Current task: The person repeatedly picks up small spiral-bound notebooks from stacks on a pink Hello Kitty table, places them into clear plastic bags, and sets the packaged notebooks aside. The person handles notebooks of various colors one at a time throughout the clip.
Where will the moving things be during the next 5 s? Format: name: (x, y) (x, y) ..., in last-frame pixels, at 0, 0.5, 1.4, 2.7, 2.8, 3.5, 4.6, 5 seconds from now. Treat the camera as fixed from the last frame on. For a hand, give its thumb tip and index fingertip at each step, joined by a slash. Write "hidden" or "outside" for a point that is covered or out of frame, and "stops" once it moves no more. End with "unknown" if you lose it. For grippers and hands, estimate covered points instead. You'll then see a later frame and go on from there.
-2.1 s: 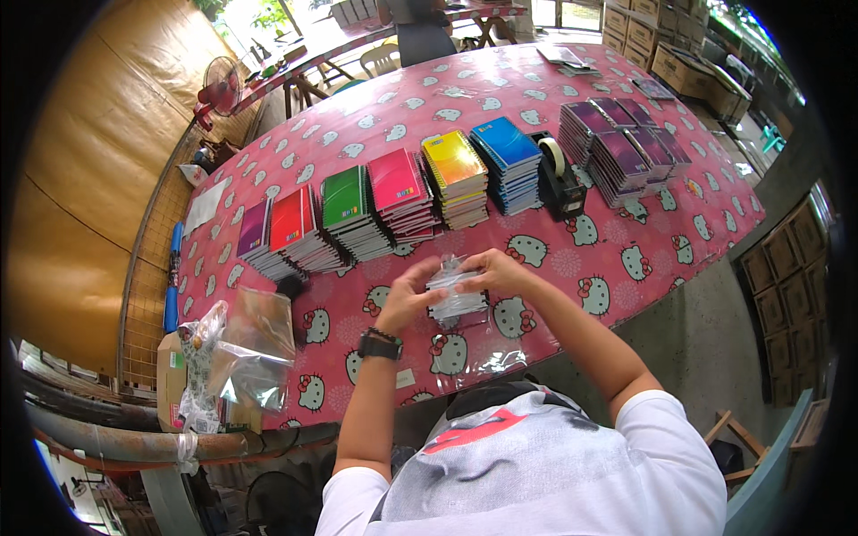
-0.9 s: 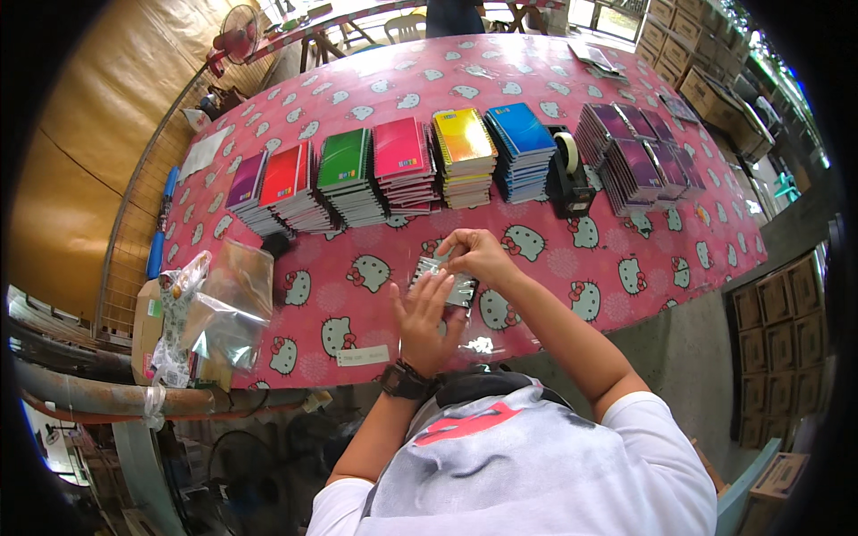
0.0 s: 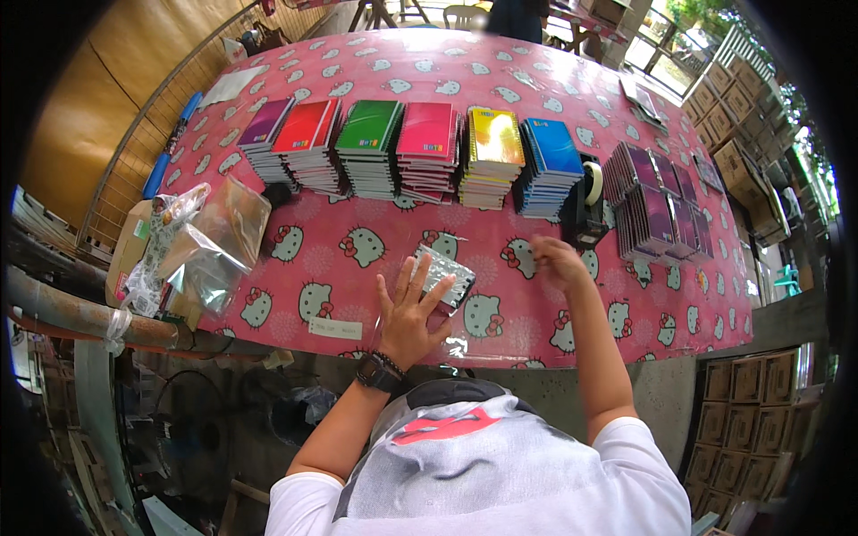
plastic-wrapped notebook bundle: (441, 280) (451, 275) (499, 265) hidden hidden hidden hidden hidden
purple spiral notebook: (265, 122) (265, 122) (265, 122) (265, 122) (265, 122) (265, 122) (277, 117) (239, 241)
left hand: (446, 320)/(451, 277) (460, 313)/(463, 260) (505, 251)/(471, 197) (403, 289)/(381, 260) (404, 288)/(382, 259) (357, 290)/(348, 262) (238, 245)/(215, 223) (255, 264)/(249, 240)
right hand: (536, 238)/(531, 240) (442, 266)/(457, 253) (487, 308)/(533, 257) (514, 282)/(506, 267) (496, 293)/(486, 277) (305, 177)/(297, 159) (263, 132)/(263, 120) (239, 219)/(228, 200)

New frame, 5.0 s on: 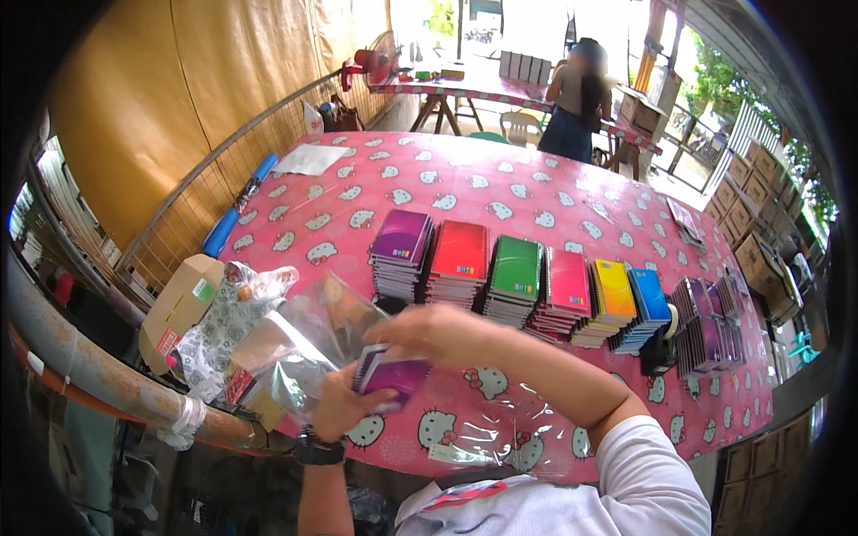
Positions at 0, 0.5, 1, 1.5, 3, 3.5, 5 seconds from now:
purple spiral notebook: (393, 374) (483, 407) hidden hidden hidden hidden hidden
red spiral notebook: (460, 249) (448, 249) (488, 411) (485, 411) (503, 428) (509, 420) hidden
green spiral notebook: (516, 267) (516, 267) (516, 267) (510, 264) (483, 405) (482, 407) (480, 377)
pink spiral notebook: (567, 280) (567, 280) (567, 280) (567, 280) (567, 280) (566, 279) (502, 393)
yellow spiral notebook: (613, 288) (613, 288) (613, 288) (613, 288) (613, 288) (613, 288) (483, 423)
left hand: (394, 395)/(381, 366) (487, 406)/(477, 394) (466, 388)/(481, 392) (481, 404)/(481, 396) (463, 383)/(479, 393) (477, 397)/(478, 398) (473, 402)/(473, 392)
right hand: (396, 350)/(377, 323) (462, 281)/(462, 275) (506, 385)/(508, 382) (523, 295)/(523, 284) (499, 371)/(505, 365) (580, 305)/(580, 294) (566, 369)/(571, 358)

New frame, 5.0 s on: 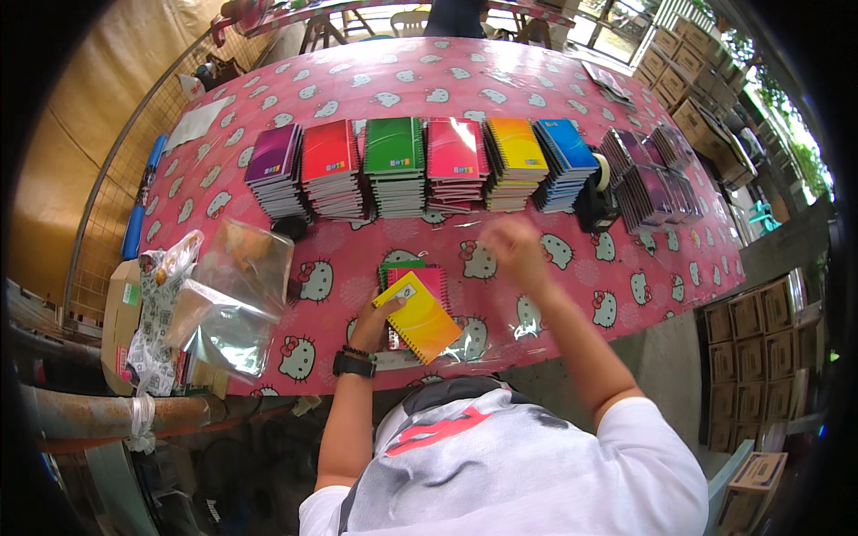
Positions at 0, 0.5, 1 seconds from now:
green spiral notebook: (398, 268) (397, 267) (418, 260)
blue spiral notebook: (567, 145) (551, 190) (443, 332)
left hand: (402, 298)/(402, 287) (399, 304)/(397, 287) (441, 324)/(402, 271)
right hand: (490, 239)/(494, 225) (571, 179)/(569, 168) (449, 310)/(459, 263)

